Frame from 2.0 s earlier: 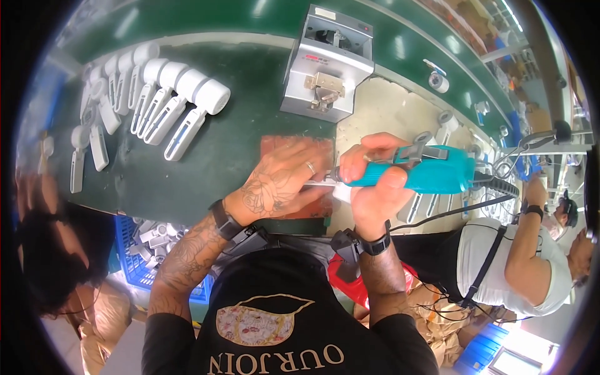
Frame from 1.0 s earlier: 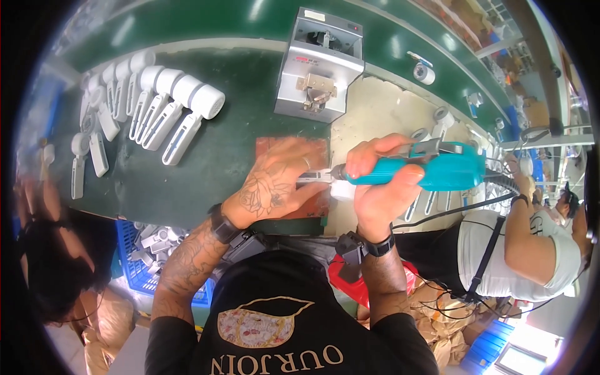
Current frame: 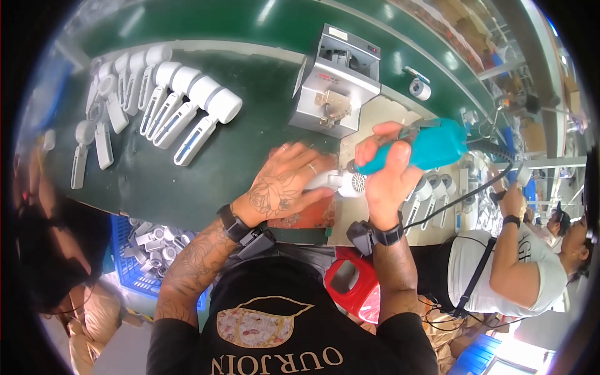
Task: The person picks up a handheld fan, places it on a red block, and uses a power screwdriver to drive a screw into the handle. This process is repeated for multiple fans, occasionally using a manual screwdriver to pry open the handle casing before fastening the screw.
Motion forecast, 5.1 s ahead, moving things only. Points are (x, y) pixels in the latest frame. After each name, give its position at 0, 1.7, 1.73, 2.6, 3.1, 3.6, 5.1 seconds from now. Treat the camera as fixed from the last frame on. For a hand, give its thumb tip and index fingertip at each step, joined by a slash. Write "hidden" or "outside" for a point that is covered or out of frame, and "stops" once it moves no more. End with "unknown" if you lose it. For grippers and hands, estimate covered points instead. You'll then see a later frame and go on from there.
teal power screwdriver: (417, 148) (415, 167) (413, 171) (411, 189) (416, 215) (412, 217) (397, 77)
white handheld fan: (334, 182) (330, 179) (330, 180) (333, 187) (228, 129) hidden (60, 154)
white handheld fan: hidden hidden hidden (394, 152) (394, 152) (394, 152) (327, 170)
left hand: (325, 192)/(330, 166) (322, 185)/(328, 164) (322, 185)/(329, 164) (319, 197)/(329, 174) (221, 162)/(208, 149) (76, 125)/(68, 116) (332, 182)/(334, 152)
right hand: (404, 138)/(377, 127) (402, 158)/(376, 140) (400, 165)/(375, 145) (394, 191)/(374, 179) (424, 222)/(398, 197) (402, 228)/(383, 197) (379, 67)/(363, 68)

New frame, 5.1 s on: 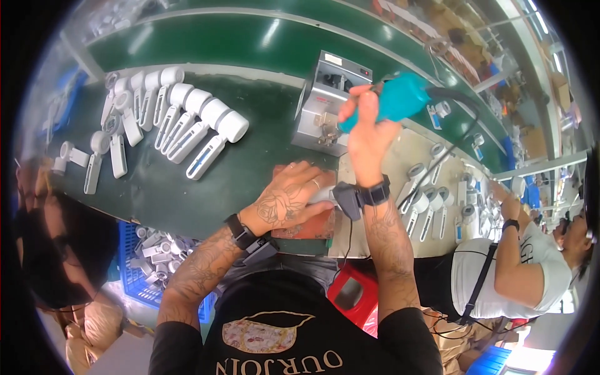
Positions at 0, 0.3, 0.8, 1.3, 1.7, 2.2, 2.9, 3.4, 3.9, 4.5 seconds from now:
teal power screwdriver: (389, 101) (377, 105) (404, 164) (391, 162) (403, 136) (385, 119) (397, 185) (409, 191) (424, 234) (416, 242)
white handheld fan: (324, 195) (323, 195) (335, 195) (333, 194) (337, 194) (331, 194) (334, 195) (338, 204) (108, 127) (88, 115)
white handheld fan: hidden hidden hidden hidden hidden hidden (390, 154) (390, 154) (390, 154) (414, 156)
left hand: (328, 206)/(332, 177) (329, 206)/(332, 179) (327, 204)/(329, 183) (328, 204)/(330, 182) (328, 203)/(331, 178) (325, 200)/(330, 179) (325, 202)/(331, 183) (327, 208)/(335, 192) (108, 136)/(109, 130) (409, 173)/(401, 156)
right hand: (371, 92)/(357, 94) (356, 99)/(347, 103) (387, 159)/(369, 150) (371, 159)/(360, 159) (377, 123)/(363, 124) (365, 110)/(351, 115) (376, 185)/(366, 178) (407, 192)/(385, 183) (438, 241)/(409, 219) (401, 247)/(395, 221)

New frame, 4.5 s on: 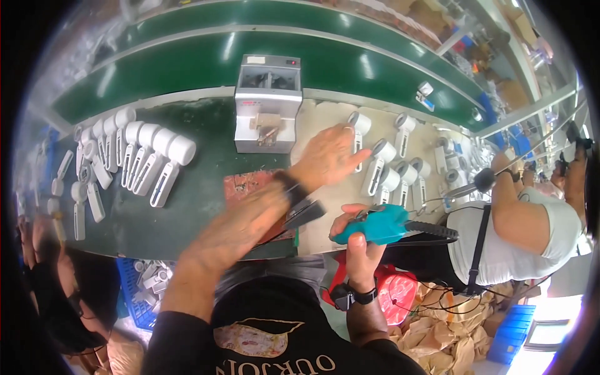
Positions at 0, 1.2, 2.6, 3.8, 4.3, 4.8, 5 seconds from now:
teal power screwdriver: (373, 226) (294, 87) (328, 117) (335, 167) (374, 179) (372, 216) (351, 220)
white handheld fan: (358, 134) (261, 195) (273, 189) (274, 190) (280, 211) (84, 157) (78, 163)
left hand: (361, 153)/(349, 138) (280, 204)/(279, 177) (280, 201)/(278, 176) (276, 198)/(280, 176) (277, 224)/(281, 209) (93, 188)/(84, 172) (126, 151)/(118, 132)
right hand: (353, 236)/(349, 208) (271, 86)/(267, 93) (299, 110)/(288, 117) (307, 169)/(303, 167) (382, 172)/(348, 167) (353, 213)/(341, 202) (324, 231)/(318, 211)

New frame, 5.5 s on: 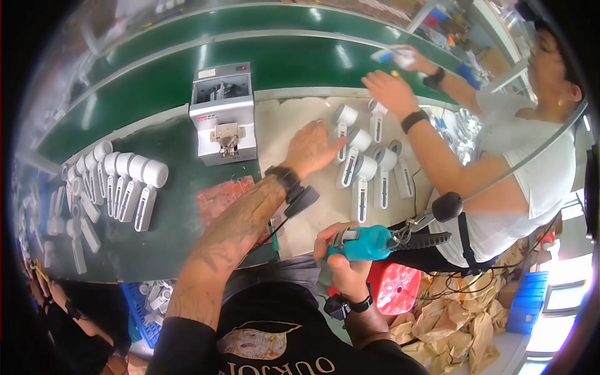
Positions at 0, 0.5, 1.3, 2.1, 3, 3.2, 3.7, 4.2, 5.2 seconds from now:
teal power screwdriver: (361, 244) (357, 227) (238, 89) (274, 140) (243, 94) (243, 98) (288, 155) (284, 155) (318, 222)
white handheld fan: (343, 128) (318, 142) (233, 198) (235, 197) (230, 198) (231, 199) (235, 195) (236, 193) (60, 200)
left hand: (342, 143)/(325, 136) (312, 156)/(306, 144) (248, 208)/(248, 184) (246, 206)/(245, 183) (246, 207)/(245, 183) (247, 207)/(247, 184) (244, 203)/(244, 185) (246, 200)/(245, 182) (75, 195)/(79, 188)
right hand: (332, 262)/(323, 232) (328, 242)/(324, 218) (217, 95)/(215, 102) (247, 145)/(249, 143) (219, 99)/(220, 104) (219, 102)/(219, 109) (259, 160)/(259, 153) (256, 163)/(257, 165) (290, 235)/(288, 217)

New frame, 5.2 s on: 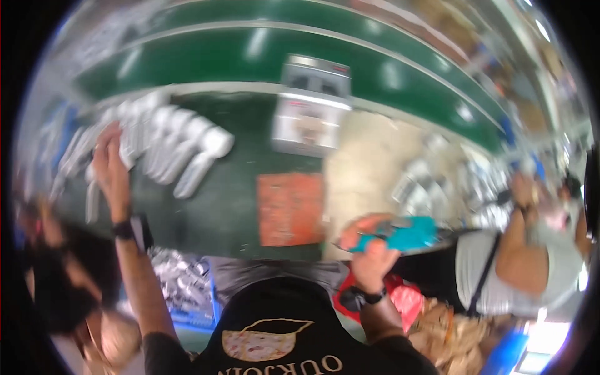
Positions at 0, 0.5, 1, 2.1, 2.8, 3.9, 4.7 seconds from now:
teal power screwdriver: (396, 236) (427, 277) (433, 265) (390, 196) (389, 198) (389, 145) (378, 159)
white handheld fan: (420, 212) (424, 213) (412, 224) (316, 213) (316, 213) (313, 201) (312, 199)
left hand: (114, 137)/(120, 129) (416, 224)/(403, 213) (384, 225)/(386, 211) (314, 219)/(317, 199) (318, 216)/(320, 198) (316, 209)/(321, 182) (316, 212)/(317, 190)
right hand: (372, 242)/(363, 224) (408, 288)/(398, 257) (419, 275)/(408, 246) (372, 205)/(353, 173) (370, 203)/(350, 173) (362, 135)/(346, 136) (359, 158)/(345, 156)

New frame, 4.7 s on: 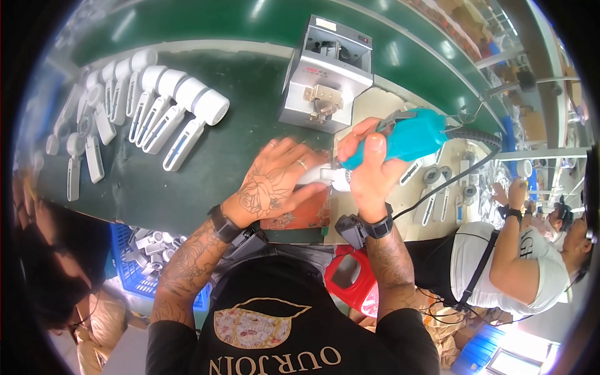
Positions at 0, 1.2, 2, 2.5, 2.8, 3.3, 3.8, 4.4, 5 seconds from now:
teal power screwdriver: (398, 139) (394, 92) (401, 166) (404, 168) (436, 247) (409, 233) (405, 244) (411, 270) (433, 219)
white handheld fan: (326, 176) (326, 174) (323, 176) (330, 179) (215, 125) (55, 159) hidden hidden hidden
white handheld fan: hidden (417, 132) (417, 132) (417, 132) (417, 132) (417, 132) (417, 132) (416, 130) (354, 174)
left hand: (318, 189)/(320, 165) (313, 179)/(323, 157) (315, 182)/(325, 158) (317, 190)/(325, 169) (203, 156)/(192, 139) (60, 168)/(56, 170) (64, 141)/(55, 133) (418, 138)/(407, 127) (328, 173)/(331, 158)
right hand: (380, 134)/(359, 131) (371, 82)/(351, 88) (373, 164)/(357, 156) (388, 162)/(366, 154) (451, 260)/(418, 228) (414, 243)/(387, 212) (390, 261)/(372, 224) (396, 286)/(384, 248) (428, 232)/(401, 199)

